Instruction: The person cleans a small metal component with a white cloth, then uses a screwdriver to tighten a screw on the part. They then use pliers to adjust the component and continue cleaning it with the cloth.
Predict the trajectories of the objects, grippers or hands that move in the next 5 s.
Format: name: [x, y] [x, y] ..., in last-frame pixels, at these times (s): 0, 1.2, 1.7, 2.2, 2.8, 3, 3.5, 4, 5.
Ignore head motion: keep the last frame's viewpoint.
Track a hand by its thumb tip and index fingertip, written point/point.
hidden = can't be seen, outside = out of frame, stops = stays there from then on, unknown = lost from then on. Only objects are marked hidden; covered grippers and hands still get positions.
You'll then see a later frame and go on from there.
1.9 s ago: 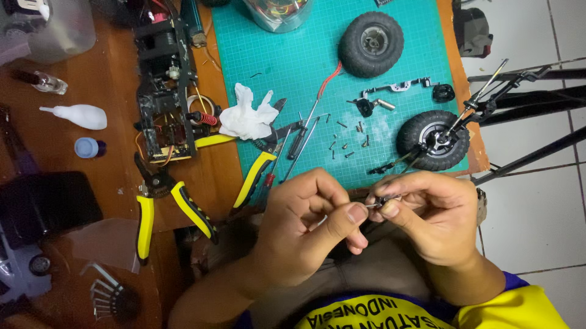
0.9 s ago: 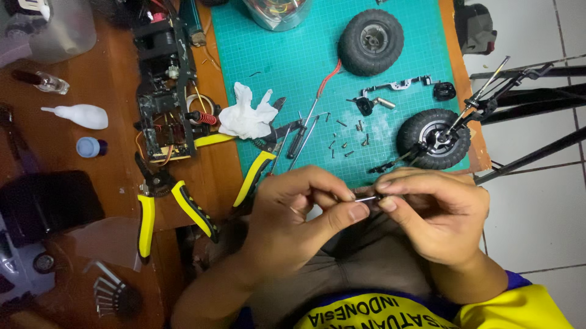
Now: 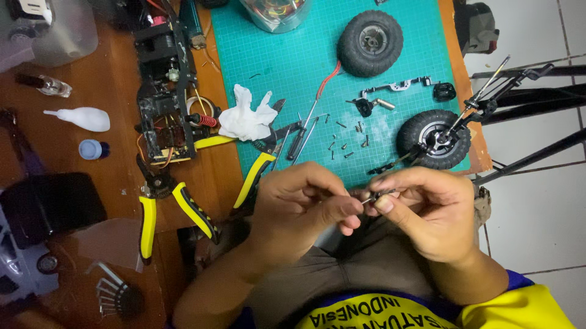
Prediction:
thin silver hex key: [365, 201] [359, 188] hidden hidden [351, 196] [352, 189] [354, 176] [363, 180] hidden
left hand: [352, 207]/[346, 201] [352, 191]/[347, 179] [359, 204]/[367, 192] [356, 201]/[356, 194] [347, 184]/[344, 179] [342, 186]/[339, 178] [345, 194]/[355, 184] [362, 203]/[361, 190] [350, 194]/[353, 185]
right hand: [382, 201]/[381, 187] [385, 192]/[381, 175] [383, 196]/[384, 183] [379, 202]/[379, 187] [389, 194]/[382, 185] [393, 189]/[388, 185] [394, 187]/[380, 187] [389, 189]/[379, 187] [367, 193]/[374, 180]

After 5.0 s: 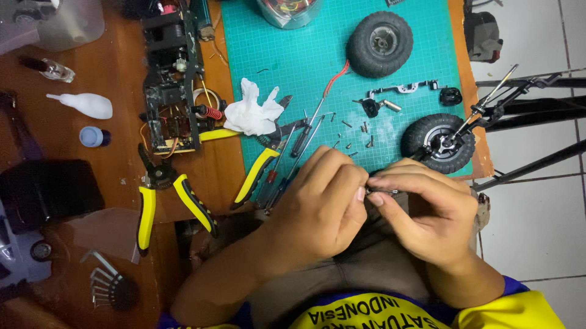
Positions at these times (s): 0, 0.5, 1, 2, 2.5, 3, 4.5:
small dark metal joint: [377, 190] [383, 185] [382, 193] [385, 192] [385, 195] [384, 201] [371, 196]
left hand: [356, 191]/[360, 182] [362, 194]/[361, 178] [361, 202]/[366, 184] [363, 188]/[362, 189] [364, 193]/[364, 196] [371, 201]/[369, 195] [357, 198]/[355, 190]
right hand: [372, 191]/[380, 179] [385, 194]/[385, 176] [389, 198]/[378, 191] [384, 199]/[388, 182] [382, 202]/[390, 186] [381, 193]/[392, 184] [381, 197]/[396, 187]

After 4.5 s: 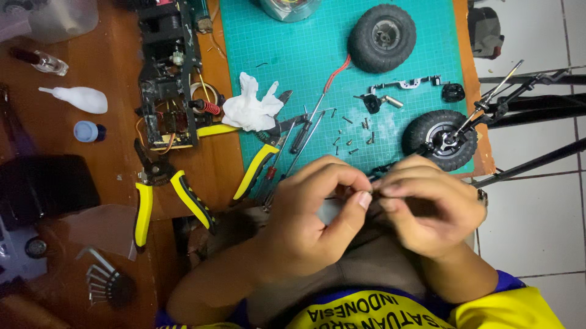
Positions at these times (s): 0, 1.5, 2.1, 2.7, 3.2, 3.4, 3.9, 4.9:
small dark metal joint: [376, 194] [395, 198] [393, 219] [448, 183] [440, 185] [428, 182] [427, 186] [480, 164]
thin silver hex key: hidden [360, 190] hidden hidden hidden hidden [317, 148] [317, 148]
crumpled white cloth: [252, 106] [252, 106] [252, 106] [252, 106] [252, 106] [252, 106] [261, 99] [253, 154]
left hand: [362, 196]/[360, 188] [367, 214]/[364, 205] [359, 202]/[355, 196] [319, 180]/[329, 167] [314, 166]/[321, 157] [321, 161]/[315, 163] [274, 121]/[258, 93] [247, 163]/[250, 151]
right hand: [385, 194]/[401, 185] [407, 199]/[397, 175] [402, 224]/[406, 207] [447, 186]/[453, 174] [444, 188]/[449, 173] [435, 187]/[438, 164] [434, 191]/[438, 152] [468, 171]/[475, 152]

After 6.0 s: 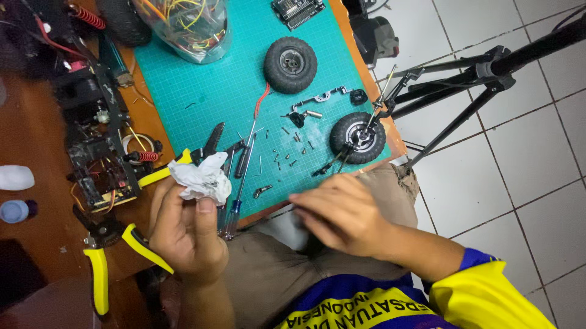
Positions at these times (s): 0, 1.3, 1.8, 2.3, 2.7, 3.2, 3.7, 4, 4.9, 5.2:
crumpled white cloth: [202, 178] [268, 132] [273, 140] [277, 141] [300, 132] [387, 81] [378, 97] [365, 119] [347, 108] [347, 110]
left hand: [205, 197]/[200, 177] [281, 155]/[263, 127] [282, 162]/[267, 137] [283, 163]/[269, 138] [309, 158]/[292, 132] [387, 103]/[386, 85] [382, 112]/[388, 86] [370, 127]/[376, 103] [362, 117]/[357, 90] [360, 119]/[355, 92]
right hand: [304, 213]/[296, 194] [384, 126]/[381, 113] [373, 122]/[379, 125] [369, 130]/[385, 133] [368, 132]/[373, 123] [372, 135]/[381, 127] [371, 133]/[387, 129] [371, 133]/[388, 112] [373, 134]/[384, 105] [388, 126]/[394, 101]

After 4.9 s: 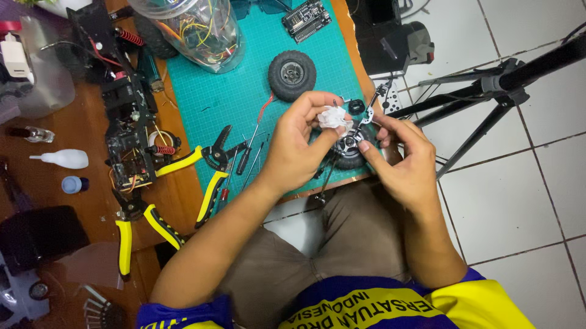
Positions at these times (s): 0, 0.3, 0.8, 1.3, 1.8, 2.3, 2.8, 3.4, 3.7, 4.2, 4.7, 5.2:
crumpled white cloth: [333, 119] [332, 120] [330, 127] [320, 125] [330, 129] [293, 115] [300, 116] [308, 129] [296, 119] [289, 99] [291, 85] [320, 93]
wheel with attached axle, shaft and links: [353, 143] [353, 141] [353, 145] [349, 144] [349, 144] [346, 138] [344, 136] stops
left hand: [343, 128]/[339, 103] [341, 130]/[337, 105] [336, 135]/[332, 112] [330, 140]/[324, 112] [342, 136]/[335, 117] [314, 122]/[303, 103] [318, 120]/[313, 103] [329, 127]/[316, 115] [309, 120]/[297, 106] [296, 109]/[293, 91] [299, 95]/[296, 79] [332, 101]/[320, 86]
right hand: [363, 144]/[376, 116] [375, 137]/[380, 113] [340, 144]/[348, 129] [341, 143]/[347, 132] [343, 144]/[351, 136] [341, 141]/[349, 133] [340, 141]/[349, 133] [341, 142]/[349, 135] [340, 141]/[348, 135] [342, 136]/[350, 129] stops

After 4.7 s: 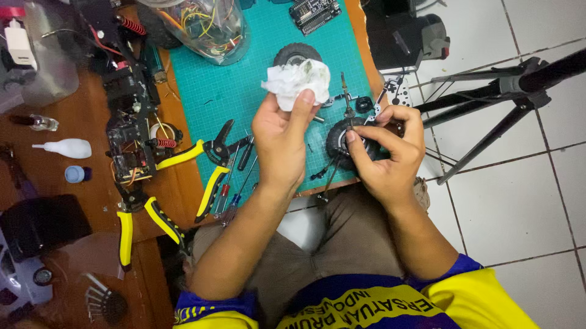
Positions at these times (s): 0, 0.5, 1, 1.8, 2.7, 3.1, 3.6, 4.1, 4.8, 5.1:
crumpled white cloth: [298, 83] [329, 93] [300, 92] [316, 100] [277, 98] [319, 112] [298, 96] [310, 109] [307, 104] [302, 96]
left hand: [306, 94]/[303, 76] [341, 103]/[329, 86] [313, 100]/[295, 87] [331, 113]/[308, 97] [299, 105]/[280, 89] [336, 126]/[319, 103] [319, 105]/[300, 87] [332, 117]/[312, 98] [328, 116]/[305, 92] [327, 107]/[303, 90]

